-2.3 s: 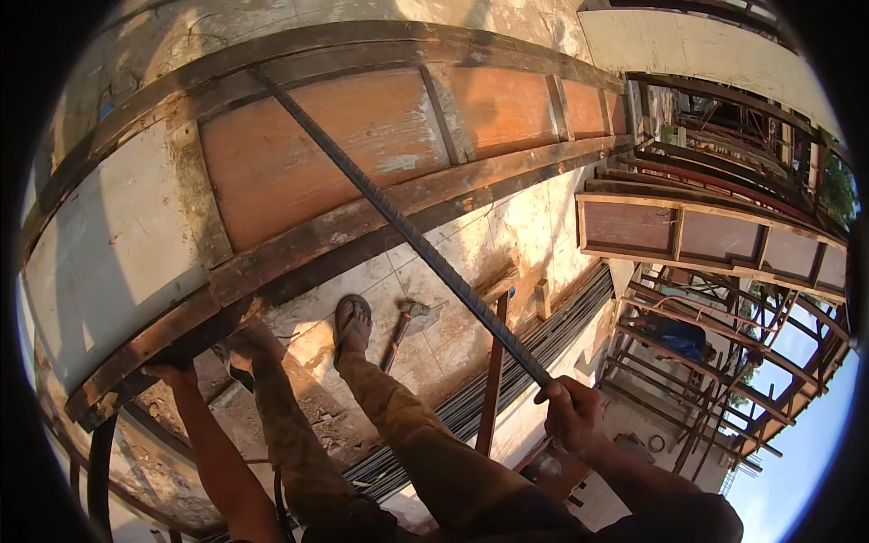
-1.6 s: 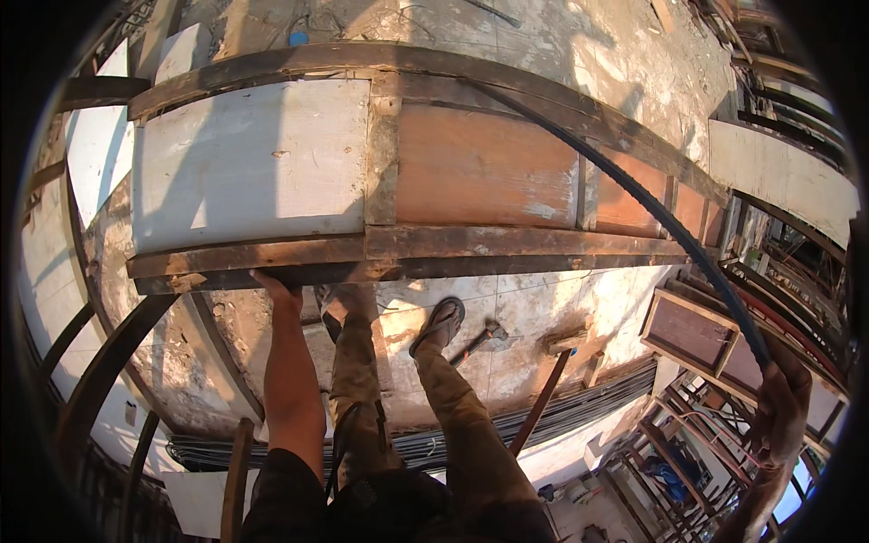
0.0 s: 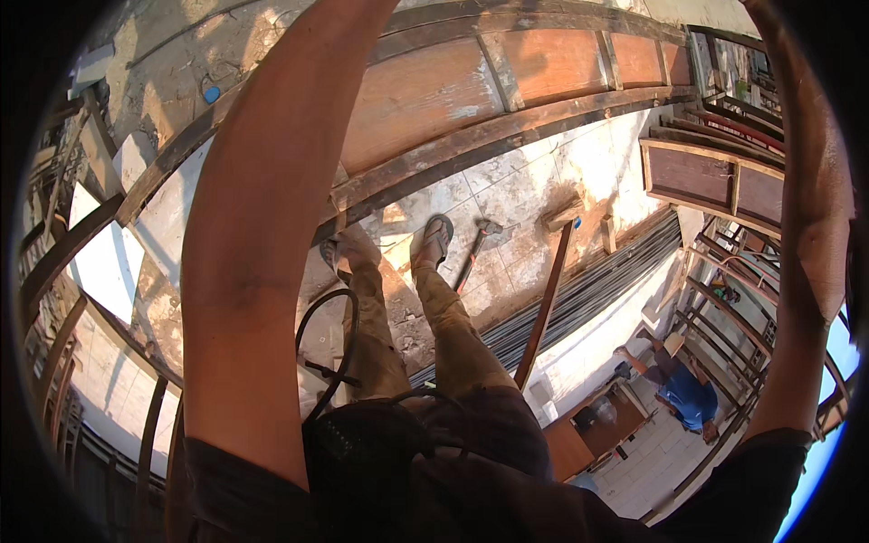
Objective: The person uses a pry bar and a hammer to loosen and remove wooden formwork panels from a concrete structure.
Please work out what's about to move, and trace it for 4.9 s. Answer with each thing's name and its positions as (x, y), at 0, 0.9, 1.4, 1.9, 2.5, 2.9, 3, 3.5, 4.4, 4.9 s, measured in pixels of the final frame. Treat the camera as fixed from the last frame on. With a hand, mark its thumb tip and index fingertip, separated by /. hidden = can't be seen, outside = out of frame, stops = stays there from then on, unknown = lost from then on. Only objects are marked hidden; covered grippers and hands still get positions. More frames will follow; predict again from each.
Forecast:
steel rebar pry bar: hidden hidden outside outside outside outside outside outside outside (477, 185)
hammer with orange and black handle: (474, 251) (470, 250) (633, 191) (825, 157) hidden (841, 308) hidden (797, 278) (577, 268) (559, 316)

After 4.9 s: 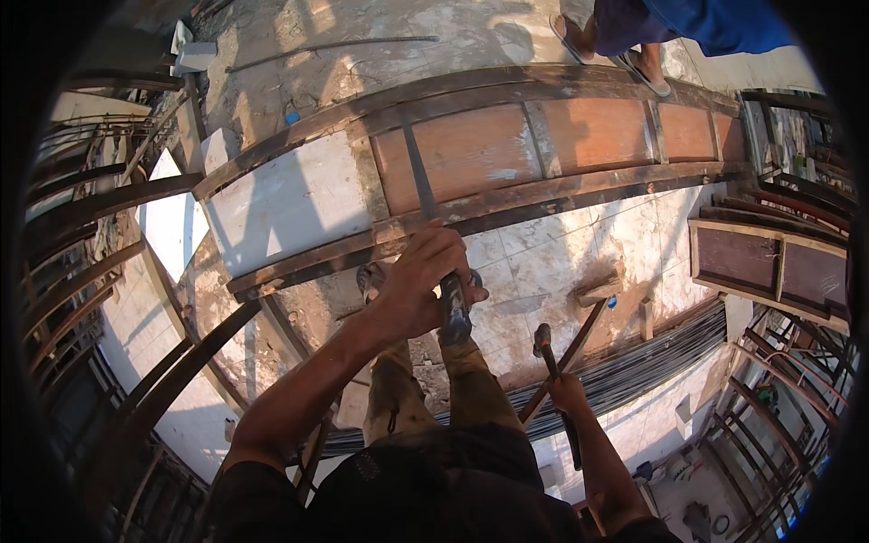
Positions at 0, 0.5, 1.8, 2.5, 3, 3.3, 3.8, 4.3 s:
steel rebar pry bar: (430, 210) (441, 227) (460, 223) (362, 46) (389, 166) (432, 202) (448, 219) (455, 220)
hammer with orange and black handle: (558, 383) (539, 325) (503, 327) stops
left hand: (472, 297)/(460, 281) (477, 352)/(491, 339) (502, 315)/(498, 307) (500, 19)/(489, 18) (483, 291)/(474, 275) (496, 332)/(504, 314) (417, 308)/(409, 286) (463, 265)/(457, 261)
right hand: (545, 382)/(552, 386) (528, 323)/(538, 326) (489, 374)/(502, 332) outside (443, 289)/(459, 256) (488, 334)/(515, 307) (486, 327)/(492, 325) (509, 340)/(518, 349)

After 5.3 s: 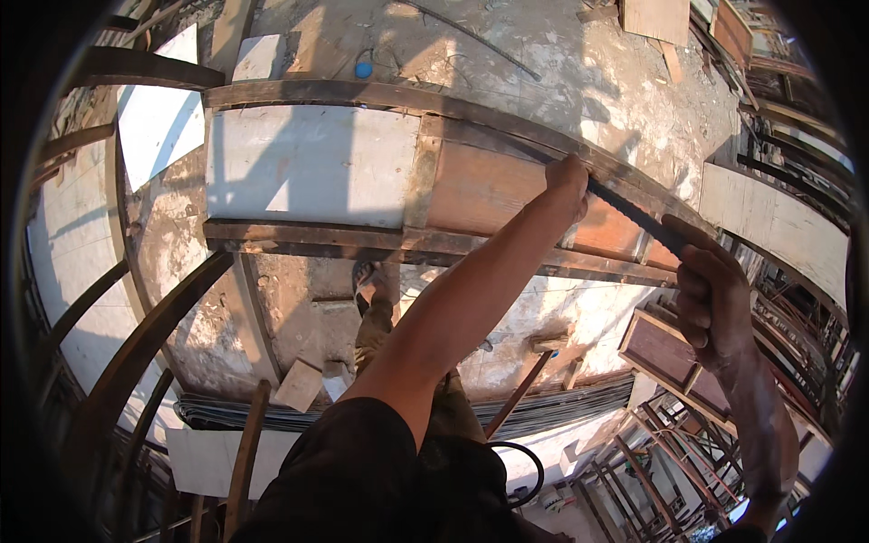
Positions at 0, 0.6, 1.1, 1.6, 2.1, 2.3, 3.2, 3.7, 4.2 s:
steel rebar pry bar: (597, 190) (482, 247) (458, 240) (461, 245) (498, 270) (492, 257) (511, 240) (481, 255) (497, 259)
left hand: (571, 155)/(578, 163) (499, 272)/(492, 275) (432, 286)/(428, 285) (408, 284)/(407, 286) (349, 266)/(347, 271) (304, 253)/(320, 256) (292, 245)/(306, 235) (288, 252)/(306, 243) (272, 257)/(292, 249)
right hand: (687, 261)/(666, 235) (496, 380)/(506, 359) (460, 350)/(466, 334) (467, 345)/(472, 330) (506, 374)/(505, 382) (493, 373)/(494, 383) (500, 384)/(498, 394) (495, 387)/(494, 398) (523, 378)/(523, 391)

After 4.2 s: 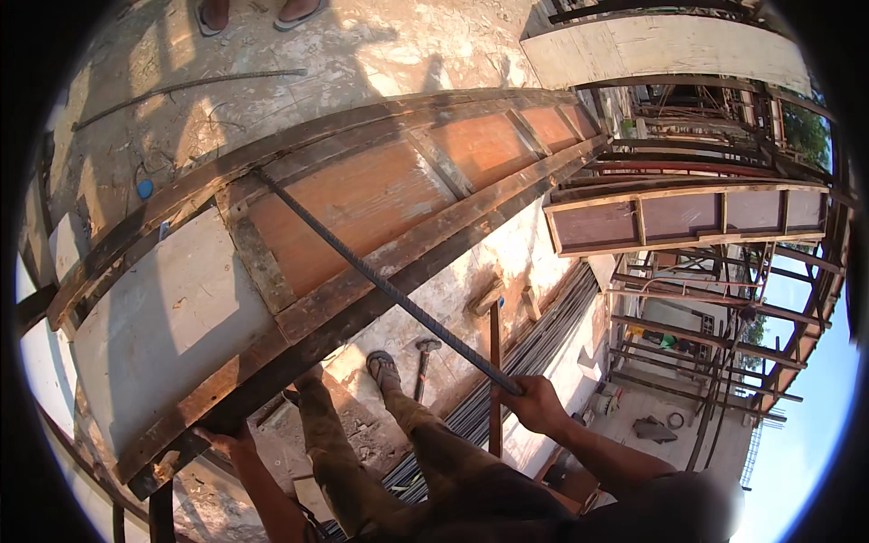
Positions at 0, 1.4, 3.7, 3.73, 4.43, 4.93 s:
steel rebar pry bar: (387, 288) outside outside outside outside outside
long orange and white wooden formwork panel: (360, 210) (355, 220) (228, 203) (225, 207) (266, 167) (276, 167)
left hand: (195, 426)/(206, 402) (195, 446)/(209, 427) (82, 334)/(87, 335) (82, 334)/(89, 337) (81, 242)/(76, 252) (81, 240)/(84, 268)

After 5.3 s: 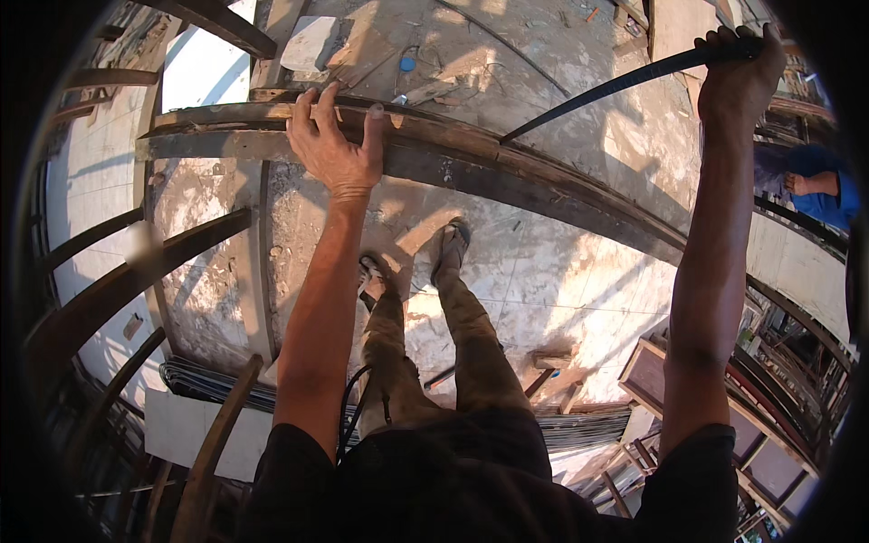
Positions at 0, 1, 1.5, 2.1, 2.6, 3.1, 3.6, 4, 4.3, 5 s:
steel rebar pry bar: (625, 81) (636, 161) (613, 243) (483, 263) (457, 249) (453, 241) (527, 287) (530, 375) (515, 434) (558, 425)
long orange and white wooden formwork panel: (502, 170) (535, 206) (525, 196) stops
left hand: (383, 111)/(348, 96) (303, 231)/(321, 218) (308, 229)/(309, 243) (492, 279)/(488, 294) (452, 305)/(445, 295) (449, 302)/(443, 301) (535, 348)/(529, 343) (511, 384)/(495, 366) (732, 468)/(765, 402) unknown
right hand: (764, 35)/(733, 25) (792, 259)/(766, 197) (678, 393)/(683, 324) (465, 419)/(469, 391) (451, 252)/(460, 256) (444, 251)/(452, 254) (518, 271)/(508, 283) (526, 382)/(520, 383) (505, 440)/(498, 441) (516, 407)/(508, 413)

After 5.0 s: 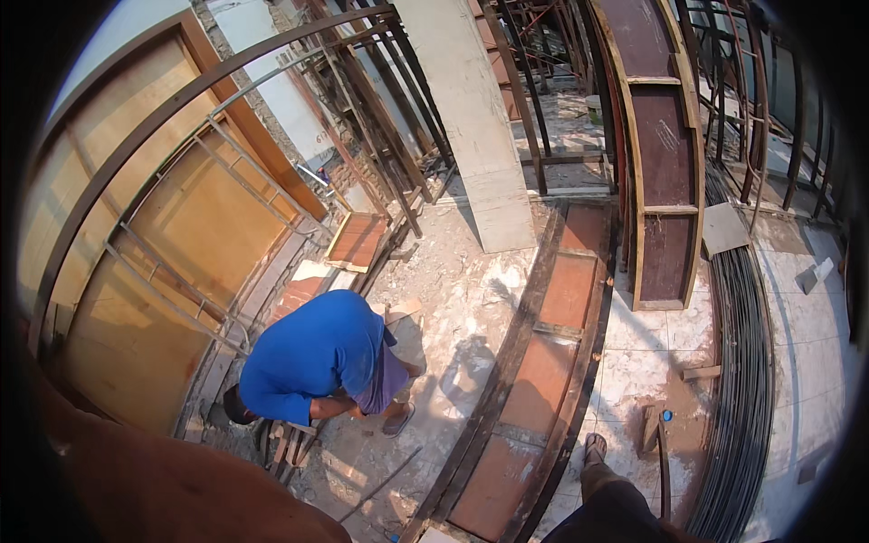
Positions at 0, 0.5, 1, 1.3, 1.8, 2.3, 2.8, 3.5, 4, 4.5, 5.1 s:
steel rebar pry bar: (669, 468) (679, 426) (654, 416) (612, 393) (524, 291) (513, 260) (504, 216) (506, 208) (511, 204) (534, 206) (553, 161)
left hand: (443, 399)/(444, 368) (538, 201)/(528, 132) (506, 308)/(523, 320) (408, 277)/(409, 286) (429, 218)/(433, 222) (473, 208)/(477, 215) (488, 195)/(486, 201) (492, 184)/(490, 188) (496, 180)/(495, 183) (518, 180)/(517, 184) (550, 151)/(551, 155)
right hand: (641, 510)/(647, 515) (677, 437)/(684, 443) (644, 428)/(651, 435) (605, 400)/(608, 405) (520, 288)/(519, 293) (518, 251)/(517, 252) (517, 234)/(516, 232) (519, 229)/(517, 227) (521, 226)/(520, 224) (542, 230)/(541, 228) (555, 167)/(553, 172)

